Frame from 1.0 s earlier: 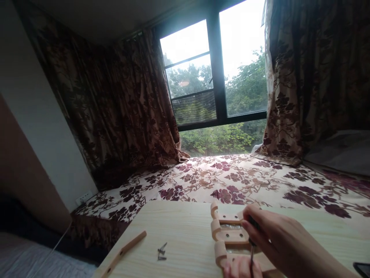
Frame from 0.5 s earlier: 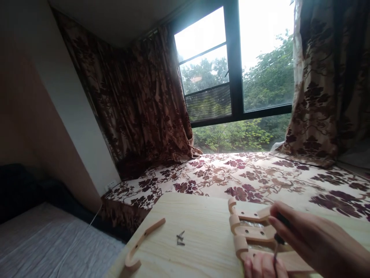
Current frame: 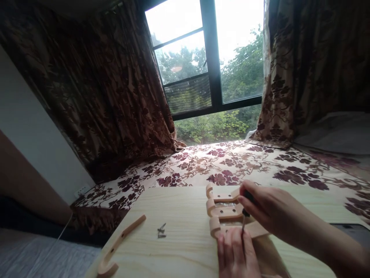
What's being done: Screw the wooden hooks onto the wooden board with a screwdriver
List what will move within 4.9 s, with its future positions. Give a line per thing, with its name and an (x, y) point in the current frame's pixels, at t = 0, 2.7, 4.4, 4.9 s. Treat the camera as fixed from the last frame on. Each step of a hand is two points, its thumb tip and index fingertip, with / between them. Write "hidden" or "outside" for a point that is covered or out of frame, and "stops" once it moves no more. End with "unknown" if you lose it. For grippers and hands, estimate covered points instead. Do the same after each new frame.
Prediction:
black-handled screwdriver: (246, 210) (270, 197) hidden hidden
right hand: (240, 196)/(245, 202) (263, 183)/(268, 186) unknown

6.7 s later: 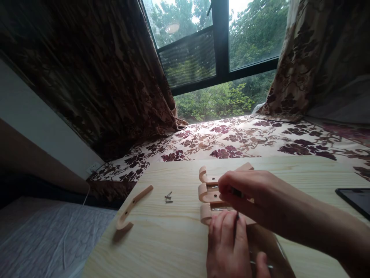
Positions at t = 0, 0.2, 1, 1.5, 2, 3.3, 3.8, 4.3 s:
black-handled screwdriver: (238, 198) (236, 190) (241, 191) (240, 192) (239, 191) (240, 191) (236, 192) (232, 196)
right hand: (224, 192)/(233, 202) (227, 186)/(231, 193) (234, 182)/(237, 182) (234, 180)/(239, 182) (233, 181)/(238, 185) (232, 185)/(242, 190) (232, 184)/(235, 189) (230, 186)/(233, 189)

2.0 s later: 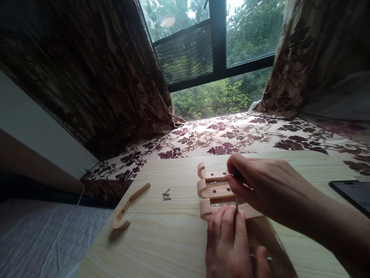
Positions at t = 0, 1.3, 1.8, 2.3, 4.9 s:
black-handled screwdriver: (238, 186) (239, 186) (235, 187) (232, 191) (235, 192)
right hand: (232, 176)/(237, 180) (231, 181)/(241, 185) (231, 179)/(233, 184) (229, 181)/(232, 184) (244, 186)/(246, 194)

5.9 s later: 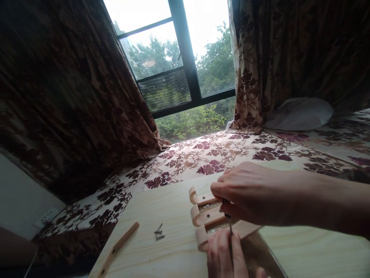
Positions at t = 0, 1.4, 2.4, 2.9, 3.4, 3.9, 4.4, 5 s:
black-handled screwdriver: (227, 212) (229, 221) (230, 212) (229, 217) stops
left hand: (247, 259)/(237, 232) (251, 265)/(237, 233) (248, 264)/(237, 233) (250, 264)/(237, 233) stops
right hand: (228, 203)/(234, 208) (231, 214)/(239, 219) (231, 208)/(237, 208) (227, 205)/(236, 209) (225, 205)/(239, 211) (227, 208)/(238, 213) (229, 211)/(241, 216) (232, 207)/(240, 211)

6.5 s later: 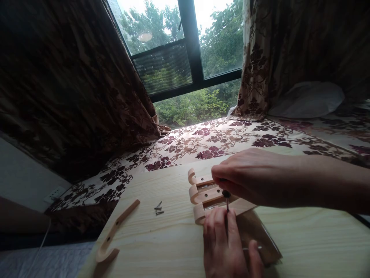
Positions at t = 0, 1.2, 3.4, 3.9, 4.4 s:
right hand: (225, 186)/(238, 190) (225, 183)/(236, 188) (218, 189)/(227, 197) (222, 189)/(228, 196) (224, 186)/(226, 191)

